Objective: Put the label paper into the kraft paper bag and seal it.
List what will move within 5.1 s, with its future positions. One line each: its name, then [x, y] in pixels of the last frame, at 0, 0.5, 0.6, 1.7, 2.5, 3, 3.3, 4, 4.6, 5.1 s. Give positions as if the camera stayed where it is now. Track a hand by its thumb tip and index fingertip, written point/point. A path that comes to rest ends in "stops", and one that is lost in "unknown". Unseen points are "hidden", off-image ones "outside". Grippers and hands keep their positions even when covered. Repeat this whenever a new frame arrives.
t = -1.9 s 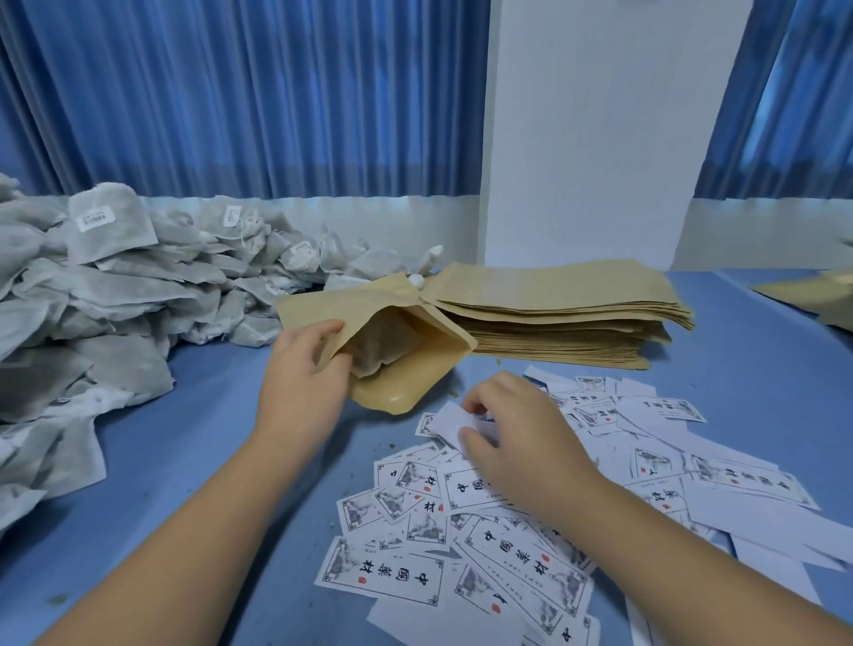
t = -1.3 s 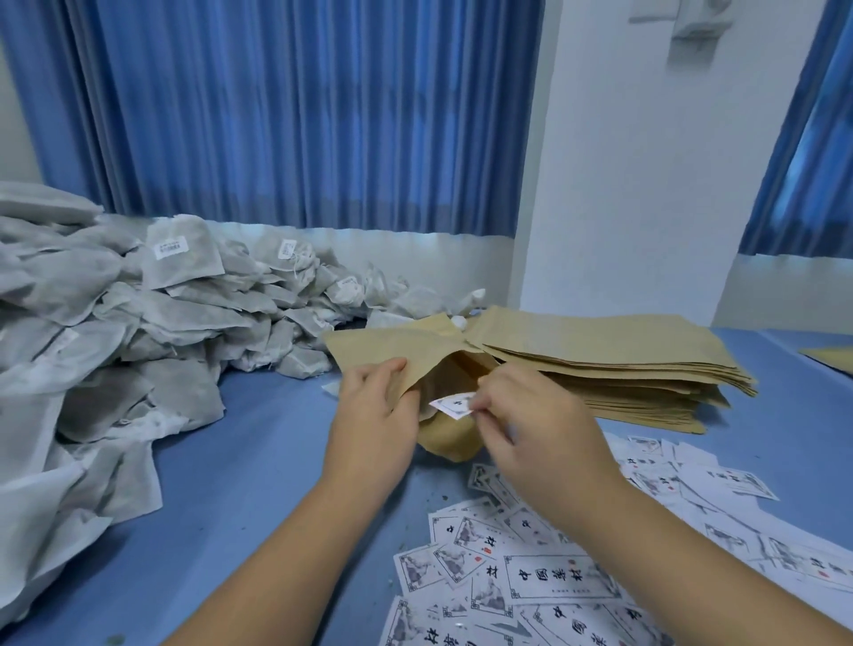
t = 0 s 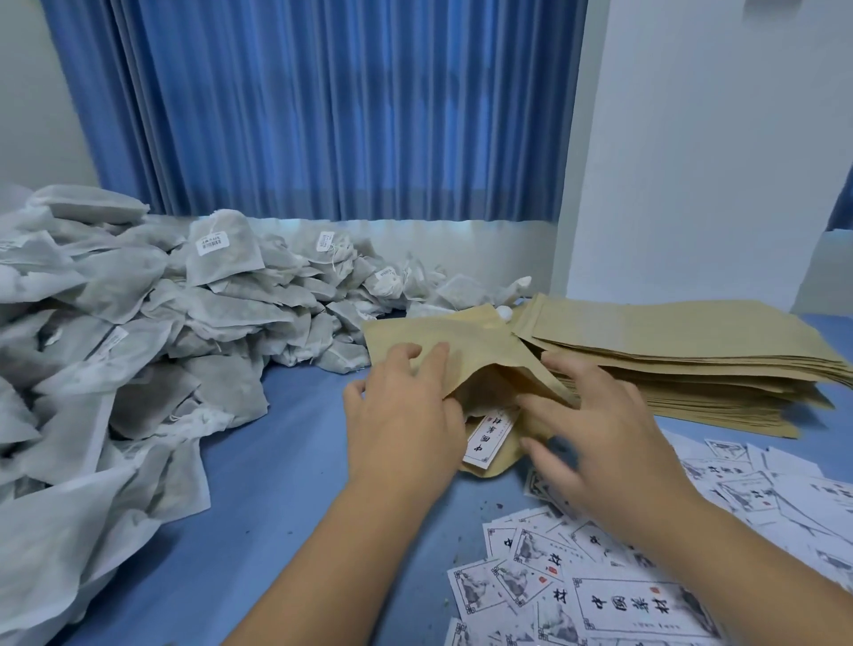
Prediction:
kraft paper bag: [460, 362] [472, 365] [475, 366] [477, 376] [463, 381] [470, 370] [460, 374] [470, 379] [477, 379] [472, 385]
left hand: [435, 389]/[440, 330] [502, 439]/[464, 338] [471, 427]/[455, 338] [454, 466]/[476, 428] [476, 481]/[463, 452] [403, 422]/[403, 422] [382, 413]/[391, 415] [417, 450]/[424, 443] [451, 470]/[451, 466] [471, 469]/[470, 472]
right hand: [530, 444]/[521, 411] [530, 439]/[518, 381] [531, 441]/[517, 385] [553, 498]/[532, 478] [566, 469]/[524, 464] [577, 439]/[545, 421] [559, 446]/[548, 438] [560, 450]/[557, 451] [540, 446]/[541, 454] [523, 455]/[523, 462]

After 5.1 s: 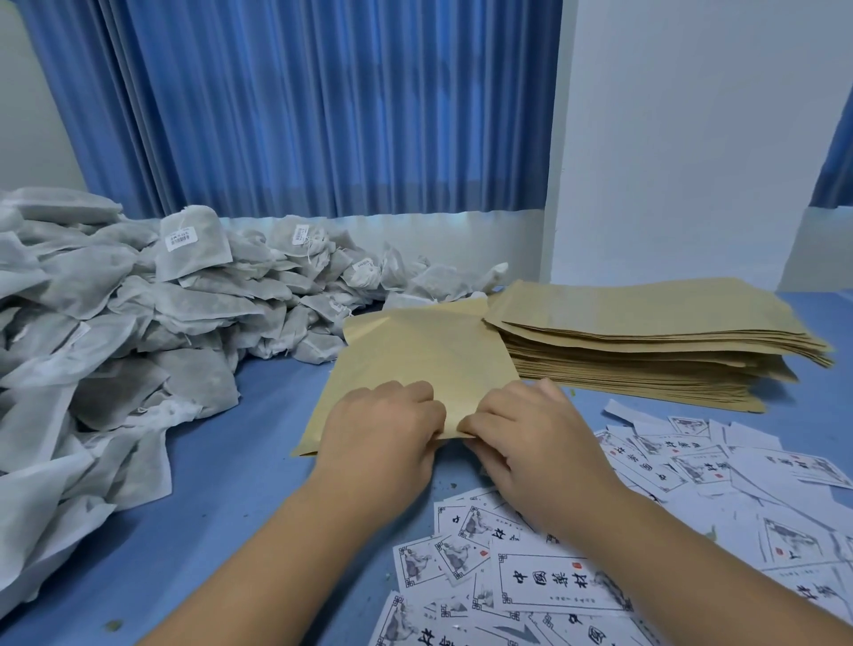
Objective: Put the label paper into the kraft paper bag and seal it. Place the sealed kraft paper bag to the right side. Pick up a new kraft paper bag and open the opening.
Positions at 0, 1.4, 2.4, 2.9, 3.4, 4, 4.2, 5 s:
kraft paper bag: [420, 366] [385, 396] [811, 360] outside outside stops
kraft paper bag: [646, 308] [646, 308] [646, 308] [646, 308] [646, 308] [646, 308] [621, 304] [637, 322]
left hand: [425, 450]/[419, 451] [284, 386]/[254, 385] outside outside outside [476, 397]/[495, 390] [490, 408]/[510, 407] [588, 358]/[574, 349]
right hand: [472, 433]/[473, 441] [436, 428]/[391, 384] outside outside outside [697, 385]/[667, 362] [637, 356]/[633, 287] [597, 295]/[593, 313]

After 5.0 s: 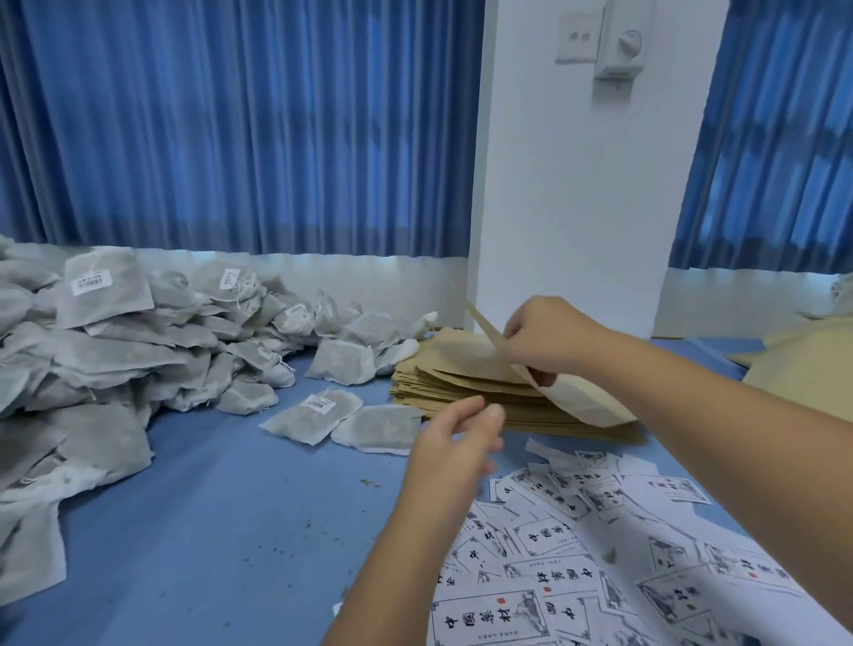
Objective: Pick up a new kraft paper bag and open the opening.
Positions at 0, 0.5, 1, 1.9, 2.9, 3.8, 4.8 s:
kraft paper bag: [546, 373] [494, 389] [450, 399] [477, 398] [463, 393] [443, 400] [473, 396]
left hand: [510, 408]/[498, 399] [458, 443]/[462, 417] [435, 412]/[437, 398] [475, 418]/[469, 398] [449, 439]/[451, 412] [447, 433]/[463, 414] [422, 411]/[420, 419]
right hand: [514, 349]/[512, 365] [440, 352]/[439, 354] [452, 452]/[449, 426] [477, 404]/[483, 412] [455, 423]/[474, 431] [440, 399]/[445, 398] [488, 350]/[454, 343]

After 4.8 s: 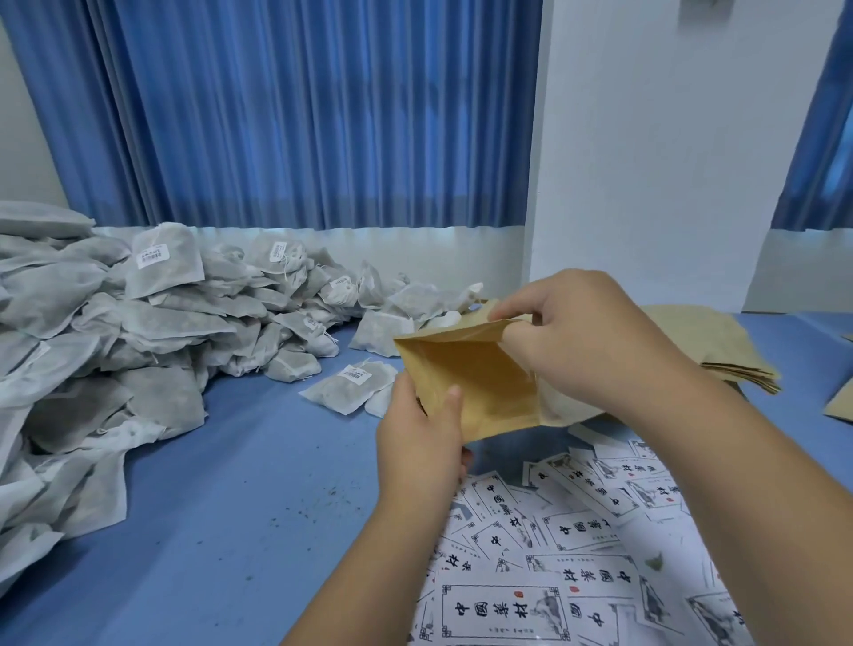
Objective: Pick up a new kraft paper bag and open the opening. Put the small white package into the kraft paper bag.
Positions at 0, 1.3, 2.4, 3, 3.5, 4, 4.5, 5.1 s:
kraft paper bag: [500, 373] [553, 359] [599, 353] [624, 358] [570, 363] [511, 387] [444, 368] [452, 370]
pair of small white sachets: [355, 388] [431, 391] [502, 417] [507, 340] [481, 337] [431, 359] stops
left hand: [448, 386]/[445, 394] [432, 411]/[408, 388] [513, 408]/[502, 416] [501, 344]/[509, 337] [482, 362]/[469, 376] [332, 393]/[349, 382] [216, 435]/[210, 408] [171, 411]/[180, 394]
right hand: [517, 323]/[480, 314] [554, 341]/[531, 336] [552, 327]/[521, 336] [528, 341]/[511, 328] [504, 328]/[472, 313] [438, 364]/[413, 339] [368, 339]/[348, 327] [381, 349]/[359, 342]

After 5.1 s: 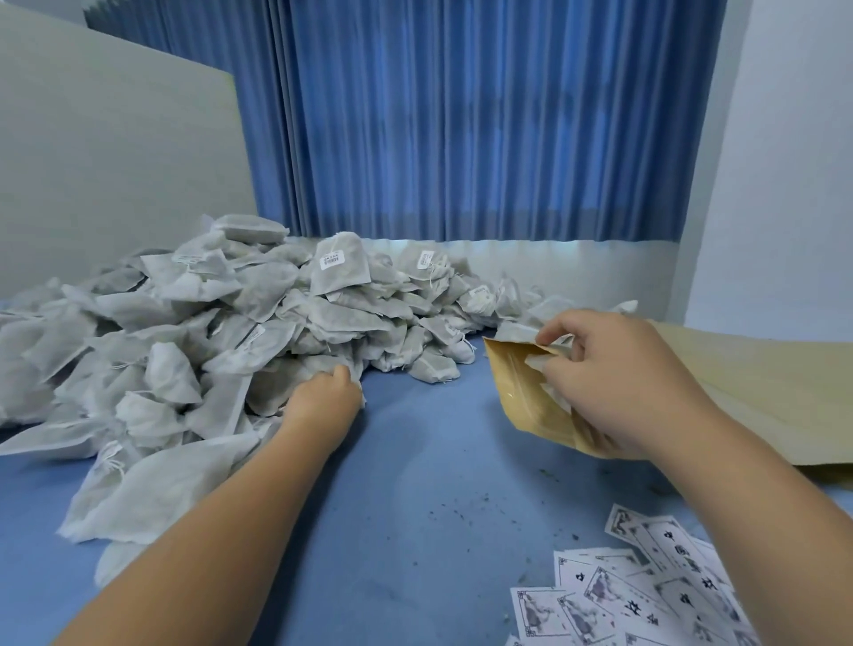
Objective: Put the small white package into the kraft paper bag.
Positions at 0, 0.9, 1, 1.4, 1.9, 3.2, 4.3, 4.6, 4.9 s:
kraft paper bag: [640, 393] [696, 382] [692, 383] [690, 384] [684, 385] [757, 386] [632, 387] [622, 391] [622, 390]
crumpled small white sachets: [333, 373] [510, 467] [509, 459] [506, 470] [487, 460] [584, 381] [543, 380] stops
left hand: [340, 395]/[346, 382] [516, 492]/[520, 439] [515, 494]/[512, 429] [509, 525]/[506, 429] [478, 469]/[486, 454] [583, 414]/[610, 378] [399, 364]/[396, 345] [298, 373]/[282, 338] [303, 374]/[294, 356]
right hand: [553, 361]/[533, 351] [621, 338]/[595, 324] [619, 340]/[596, 325] [618, 344]/[595, 332] [634, 342]/[603, 332] [598, 344]/[565, 326] [553, 346]/[525, 327] [535, 354]/[512, 333] [535, 354]/[510, 333]

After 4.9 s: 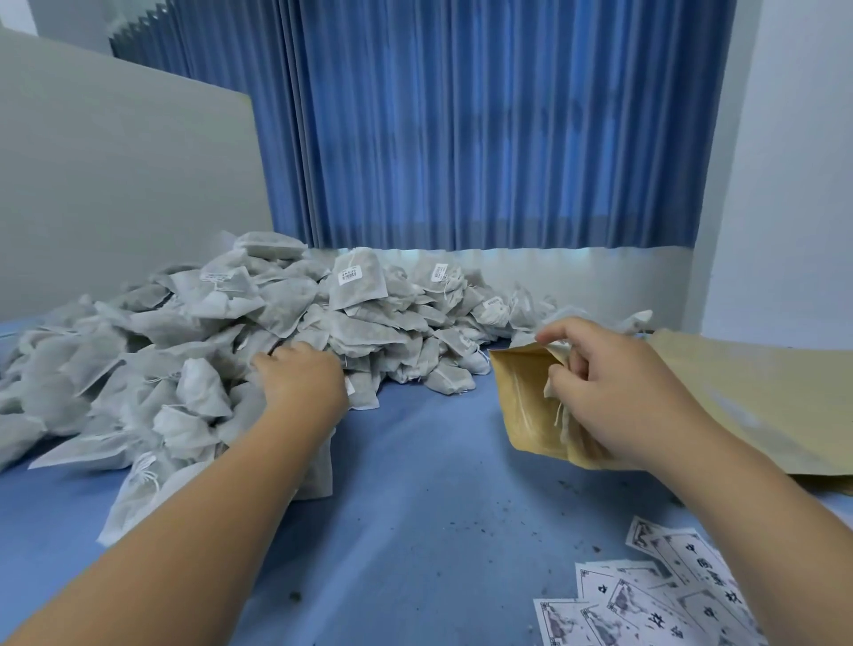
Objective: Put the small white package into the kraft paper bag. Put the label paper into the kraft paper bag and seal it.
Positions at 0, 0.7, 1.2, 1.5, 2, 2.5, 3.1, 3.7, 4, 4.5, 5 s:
kraft paper bag: [640, 402] [670, 386] [675, 391] [674, 411] [643, 421] [601, 451] [588, 433] [634, 412] [672, 420] [708, 439] [716, 446]
small white sachet: hidden [528, 390] [599, 431] [576, 395] [566, 405] [604, 408] [655, 413] stops
printed white paper label: outside outside outside outside outside outside outside outside outside outside [740, 576]
left hand: [325, 386]/[316, 369] [504, 387]/[530, 363] [572, 384]/[593, 395] [568, 381]/[602, 365] [573, 409]/[565, 439] [572, 405]/[579, 418] [529, 392]/[550, 388] [570, 394]/[594, 373] [584, 408]/[593, 381] [616, 425]/[628, 395] [639, 428]/[635, 391]
right hand: [552, 367]/[528, 347] [650, 340]/[621, 308] [629, 345]/[592, 323] [574, 368]/[544, 347] [579, 369]/[538, 349] [553, 394]/[520, 381] [589, 362]/[547, 336] [658, 371]/[641, 339] [675, 606]/[668, 597] outside [802, 613]/[761, 594]

